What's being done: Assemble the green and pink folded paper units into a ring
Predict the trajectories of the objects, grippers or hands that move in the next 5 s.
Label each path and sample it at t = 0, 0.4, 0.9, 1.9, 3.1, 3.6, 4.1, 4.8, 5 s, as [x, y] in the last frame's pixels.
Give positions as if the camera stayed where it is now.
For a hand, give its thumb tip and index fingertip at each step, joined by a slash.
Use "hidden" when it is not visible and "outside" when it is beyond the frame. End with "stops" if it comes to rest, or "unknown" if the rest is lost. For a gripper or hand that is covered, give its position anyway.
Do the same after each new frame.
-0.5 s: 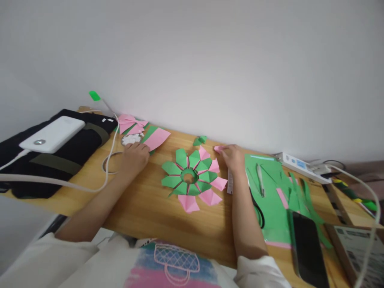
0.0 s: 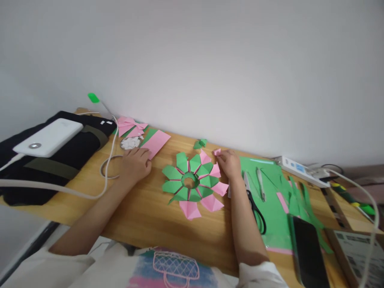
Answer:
pink folded paper unit: [217, 153] [225, 154] [225, 161] [204, 181] [202, 165] [200, 160] [201, 168] [199, 185] [182, 203]
left hand: [148, 159]/[153, 156] [165, 197]/[182, 192] [186, 194]/[186, 201] [193, 186]/[204, 173] [187, 162]/[192, 157] [186, 166]/[198, 157] [189, 170]/[201, 169] [122, 173]/[129, 171] [119, 176]/[122, 178]
right hand: [215, 153]/[217, 149] [229, 151]/[230, 153] [229, 168]/[230, 152] [222, 177]/[217, 165] [222, 174]/[215, 176] [212, 173]/[224, 140] [210, 171]/[206, 157] [208, 183]/[195, 175] [196, 198]/[178, 184]

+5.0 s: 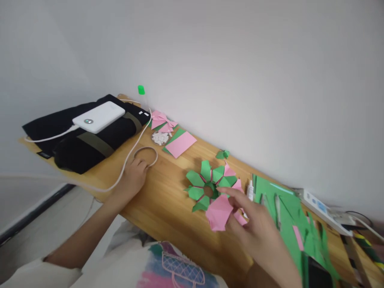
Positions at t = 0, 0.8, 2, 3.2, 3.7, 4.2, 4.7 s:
pink folded paper unit: [219, 213] hidden hidden [171, 197] [171, 197] [170, 180] [257, 162]
thin roll of double-sided tape: [145, 158] [160, 191] [170, 195] [157, 155] [144, 153] stops
left hand: [149, 166]/[150, 169] [167, 203]/[179, 185] [179, 198]/[192, 168] [160, 155]/[159, 149] [159, 163]/[159, 163] [170, 178]/[170, 181] [227, 158]/[232, 157]
right hand: [230, 211]/[214, 192] [191, 186]/[186, 175] [193, 202]/[183, 185] [202, 246]/[190, 238] [198, 196]/[197, 177] [204, 197]/[205, 177] [253, 178]/[294, 151]

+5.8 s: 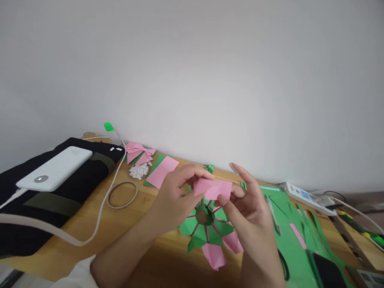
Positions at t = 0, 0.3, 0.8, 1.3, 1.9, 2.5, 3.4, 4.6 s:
pink folded paper unit: [213, 190] [217, 190] [212, 184] [221, 196] [218, 186] [222, 187] [219, 198] [221, 207]
small white strip of tape: [232, 166] [233, 167] [245, 172] [242, 165] [236, 164] [240, 163] [233, 164] [252, 172]
left hand: [206, 184]/[213, 182] [208, 182]/[212, 182] [212, 184]/[213, 173] [216, 194]/[219, 195] [213, 183]/[212, 182] [222, 204]/[227, 175] [214, 200]/[221, 170] [212, 194]/[208, 177]
right hand: [221, 194]/[233, 165] [227, 192]/[235, 166] [229, 200]/[251, 173] [231, 186]/[242, 164] [232, 188]/[238, 164] [233, 186]/[242, 162] [225, 192]/[235, 163] [240, 200]/[251, 172]

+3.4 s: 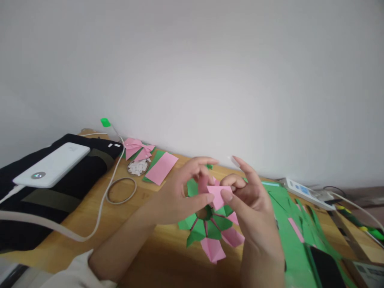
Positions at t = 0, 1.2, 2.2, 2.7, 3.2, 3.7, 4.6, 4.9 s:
pink folded paper unit: [216, 194] [216, 196] [151, 249] hidden hidden hidden [162, 238] [162, 238]
green and pink origami ring: [207, 218] [207, 218] [202, 217] [200, 238] [206, 238] [221, 231] [223, 236] [223, 235]
small white strip of tape: [232, 159] [252, 168] hidden hidden [210, 180] [235, 174] [247, 177] [247, 176]
left hand: [212, 197]/[219, 166] [210, 190]/[206, 172] [151, 243]/[157, 236] [177, 239]/[180, 222] [197, 206]/[203, 200] [220, 212]/[227, 203] [221, 211]/[224, 208] [220, 209]/[227, 211]
right hand: [224, 189]/[234, 158] [238, 196]/[250, 168] [203, 246]/[194, 218] [204, 228]/[198, 195] [210, 211]/[210, 179] [230, 208]/[236, 174] [235, 214]/[252, 178] [236, 210]/[251, 177]

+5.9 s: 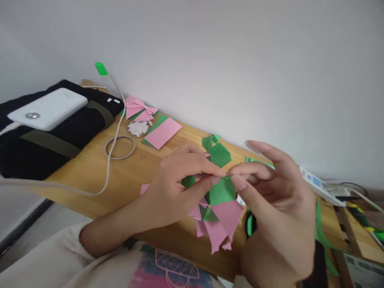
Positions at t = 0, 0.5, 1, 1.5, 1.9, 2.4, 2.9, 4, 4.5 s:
green and pink origami ring: [214, 198] [211, 201] [209, 195] [211, 188] [215, 194] [218, 197] [219, 196] [218, 204] [219, 201]
small white strip of tape: [247, 143] [249, 143] [242, 141] [238, 141] [237, 142] [241, 141] [246, 139] [242, 141] [240, 140]
left hand: [219, 174]/[228, 181] [215, 174]/[225, 175] [212, 170]/[218, 175] [217, 173]/[222, 173] [215, 173]/[224, 178] [222, 174]/[228, 179] [222, 175]/[228, 177] [218, 176]/[230, 178] [218, 176]/[227, 176]
right hand: [235, 175]/[252, 142] [231, 176]/[253, 142] [225, 183]/[249, 143] [224, 178]/[239, 142] [225, 177]/[238, 143] [229, 174]/[243, 142] [238, 169]/[249, 141] [234, 179]/[245, 142] [233, 175]/[244, 140]

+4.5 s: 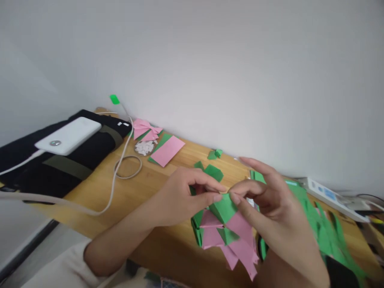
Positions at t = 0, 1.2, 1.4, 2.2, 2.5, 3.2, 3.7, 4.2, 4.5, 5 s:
green and pink origami ring: [223, 220] [174, 201] [154, 205] [155, 206] [158, 206] [167, 208] [163, 204] [167, 196] [176, 195] [166, 201]
small white strip of tape: [238, 158] [177, 160] [161, 169] [166, 166] [167, 164] [177, 164] [171, 165] [183, 162] [185, 160] [179, 164]
left hand: [221, 194]/[230, 194] [183, 156]/[199, 154] [170, 163]/[184, 156] [166, 163]/[184, 157] [169, 163]/[186, 152] [177, 163]/[194, 153] [177, 164]/[191, 154] [175, 162]/[192, 154] [175, 162]/[188, 154] [173, 162]/[183, 160]
right hand: [235, 193]/[242, 159] [192, 161]/[173, 163] [174, 166]/[155, 165] [178, 172]/[156, 170] [187, 178]/[148, 162] [194, 174]/[164, 168] [195, 178]/[148, 170] [194, 199]/[178, 165] [236, 149]/[218, 140] [177, 170]/[181, 173]

